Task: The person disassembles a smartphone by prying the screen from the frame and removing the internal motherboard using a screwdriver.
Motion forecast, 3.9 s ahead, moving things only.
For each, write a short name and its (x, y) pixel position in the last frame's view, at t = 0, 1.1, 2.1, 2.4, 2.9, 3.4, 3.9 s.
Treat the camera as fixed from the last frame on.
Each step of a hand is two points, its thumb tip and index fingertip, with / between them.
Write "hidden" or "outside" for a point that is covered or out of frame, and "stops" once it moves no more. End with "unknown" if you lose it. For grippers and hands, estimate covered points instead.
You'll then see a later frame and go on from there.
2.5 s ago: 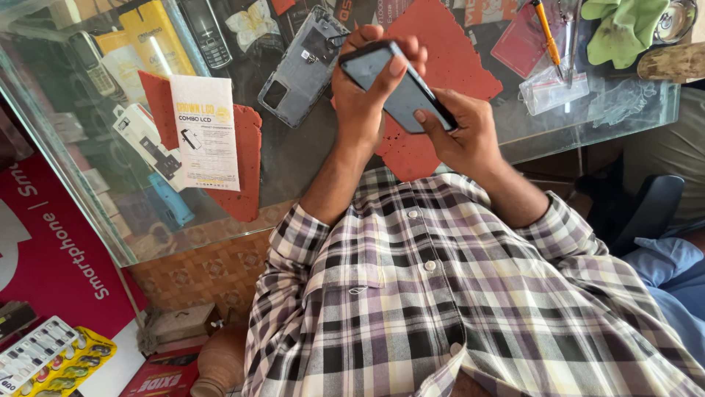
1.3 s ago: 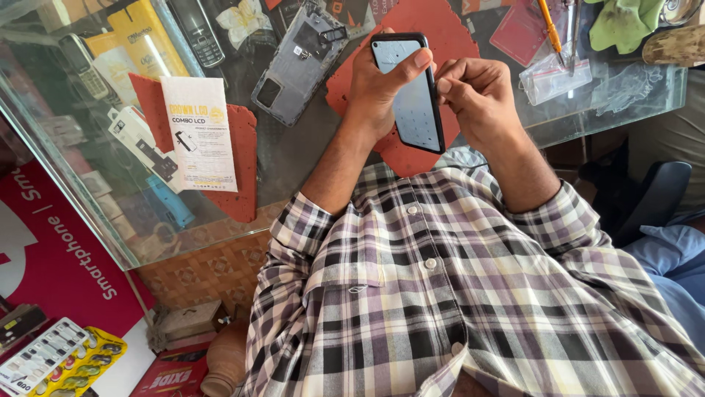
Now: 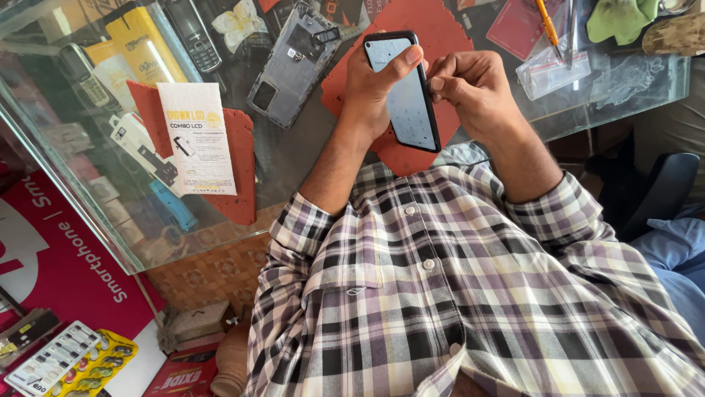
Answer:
smartphone: (404, 93) (405, 92) (406, 93) (409, 77) (440, 80) (422, 97) (405, 96)
orange screwdriver: (549, 24) (549, 24) (549, 24) (549, 24) (549, 24) (549, 24) outside
left hand: (414, 53)/(409, 51) (412, 55)/(407, 53) (414, 56)/(410, 54) (372, 39)/(394, 29) (379, 110)/(387, 35) (378, 102)/(393, 64) (378, 119)/(383, 64)
right hand: (435, 80)/(439, 90) (432, 87)/(437, 95) (442, 85)/(443, 95) (433, 88)/(440, 70) (439, 94)/(466, 67) (506, 38)/(509, 18) (556, 25)/(558, 10)

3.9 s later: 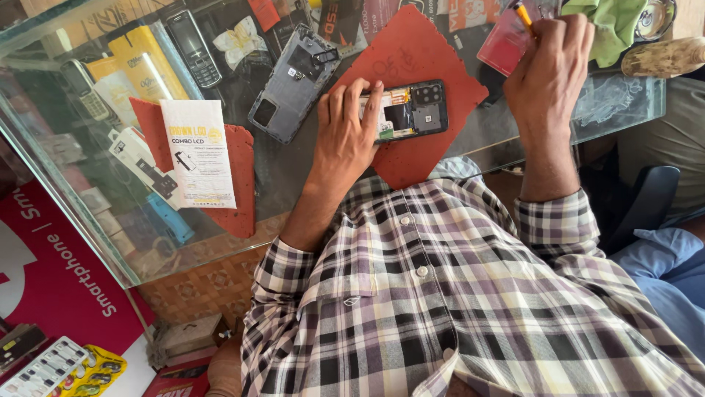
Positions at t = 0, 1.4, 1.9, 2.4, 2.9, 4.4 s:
orange screwdriver: (529, 24) (419, 86) (424, 76) (431, 72) (427, 77) (519, 39)
left hand: (371, 135)/(375, 83) (400, 142)/(383, 88) (397, 141)/(399, 95) (396, 141)/(400, 94) (398, 143)/(399, 95) (381, 129)/(354, 74)
right hand: (536, 49)/(537, 36) (422, 89)/(429, 79) (422, 81)/(439, 53) (424, 81)/(448, 51) (431, 84)/(449, 58) (502, 70)/(503, 55)

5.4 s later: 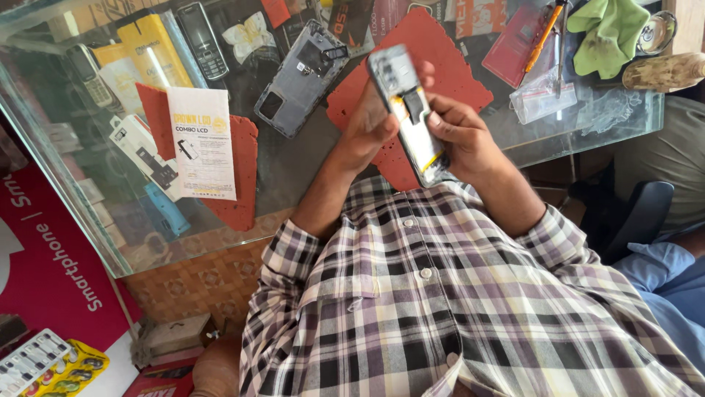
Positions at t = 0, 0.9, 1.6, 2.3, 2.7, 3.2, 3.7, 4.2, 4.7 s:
smartphone: (410, 115) (410, 111) (385, 87) (388, 84) (391, 84) (398, 85) (413, 96) (420, 102) (430, 115)
left hand: (398, 125)/(404, 61) (438, 118)/(432, 91) (410, 86)/(371, 50) (421, 85)/(384, 47) (424, 88)/(386, 40) (431, 93)/(399, 47) (439, 108)/(402, 32) (450, 123)/(416, 49) (453, 132)/(440, 62)
right hand: (432, 116)/(411, 104) (442, 120)/(449, 102) (436, 123)/(423, 114) (432, 126)/(426, 118) (432, 129)/(426, 121) (434, 118)/(432, 109) (444, 100)/(452, 61) (468, 96)/(461, 80) (476, 113)/(466, 94)

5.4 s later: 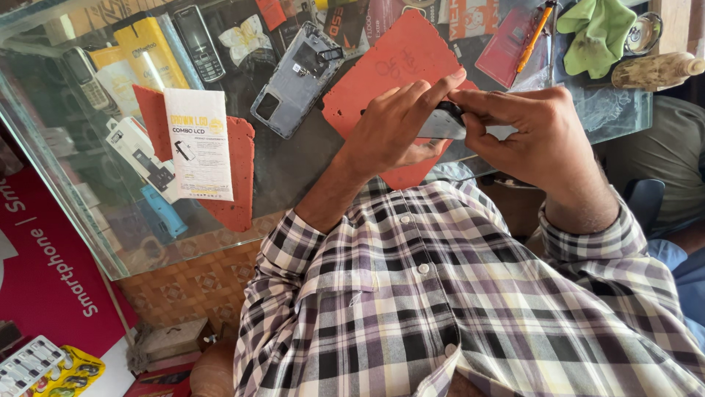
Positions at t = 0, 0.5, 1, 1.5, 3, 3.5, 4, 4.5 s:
smartphone: (438, 122) (445, 130) (443, 123) (400, 80) (415, 90) (424, 94) (427, 94) (431, 98)
left hand: (450, 140)/(452, 74) (446, 150)/(470, 85) (452, 135)/(453, 71) (417, 111)/(381, 41) (439, 133)/(373, 51) (444, 139)/(381, 54) (438, 135)/(386, 51) (438, 130)/(395, 53)
right hand: (468, 119)/(459, 97) (468, 124)/(470, 112) (459, 131)/(461, 108) (428, 138)/(433, 114) (447, 98)/(442, 78) (462, 94)/(470, 35) (470, 81)/(465, 63) (478, 87)/(468, 61)

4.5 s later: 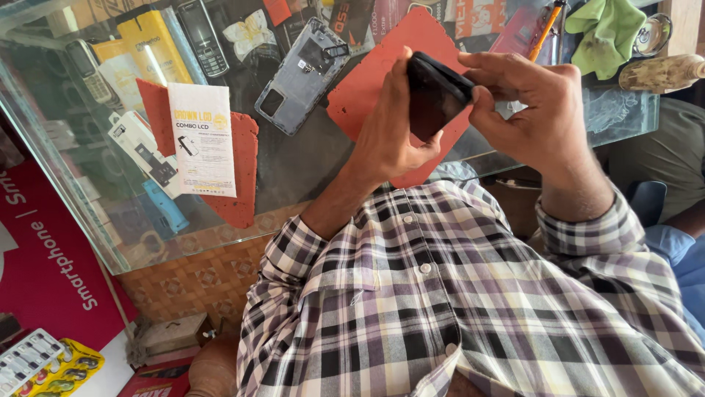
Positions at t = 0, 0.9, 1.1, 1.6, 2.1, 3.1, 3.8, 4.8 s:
smartphone: (435, 97) (409, 114) (412, 114) (415, 118) (418, 121) (378, 108) (381, 113) (405, 131)
black phone midframe: hidden (437, 105) (438, 105) (440, 107) (443, 108) (505, 75) (494, 87) (484, 51)
left hand: (441, 130)/(400, 51) (430, 154)/(425, 93) (430, 158)/(430, 96) (435, 158)/(440, 112) (436, 159)/(440, 109) (382, 115)/(399, 72) (329, 98)/(398, 72) (365, 133)/(392, 76)
right hand: (482, 87)/(473, 61) (435, 92)/(417, 94) (433, 94)/(415, 95) (431, 87)/(421, 97) (432, 85)/(429, 93) (534, 61)/(549, 7) (530, 64)/(541, 5) (485, 120)/(480, 87)

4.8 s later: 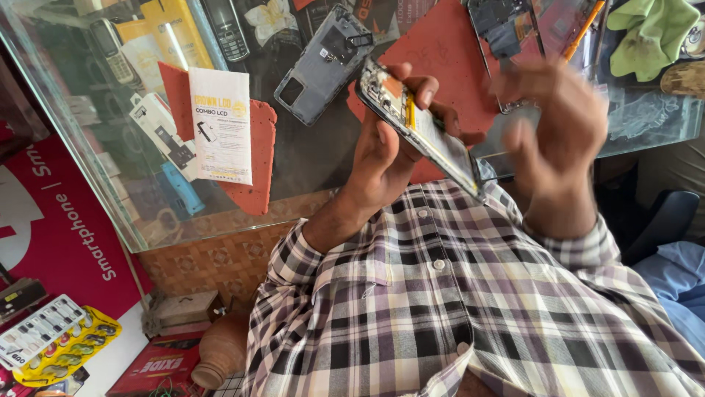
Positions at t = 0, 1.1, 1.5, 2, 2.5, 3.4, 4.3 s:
smartphone: (421, 130) (418, 160) (426, 121) (425, 124) (423, 124) (426, 122) (432, 126)
left hand: (380, 132)/(409, 73) (412, 173)/(395, 112) (439, 102)/(418, 60) (438, 106)/(412, 65) (437, 105)/(412, 71) (439, 107)/(414, 67) (408, 150)/(412, 74)
right hand: (505, 121)/(502, 87) (447, 185)/(460, 180) (455, 156)/(470, 146) (451, 154)/(466, 145) (449, 154)/(465, 146) (450, 152)/(466, 145) (452, 151)/(462, 161)

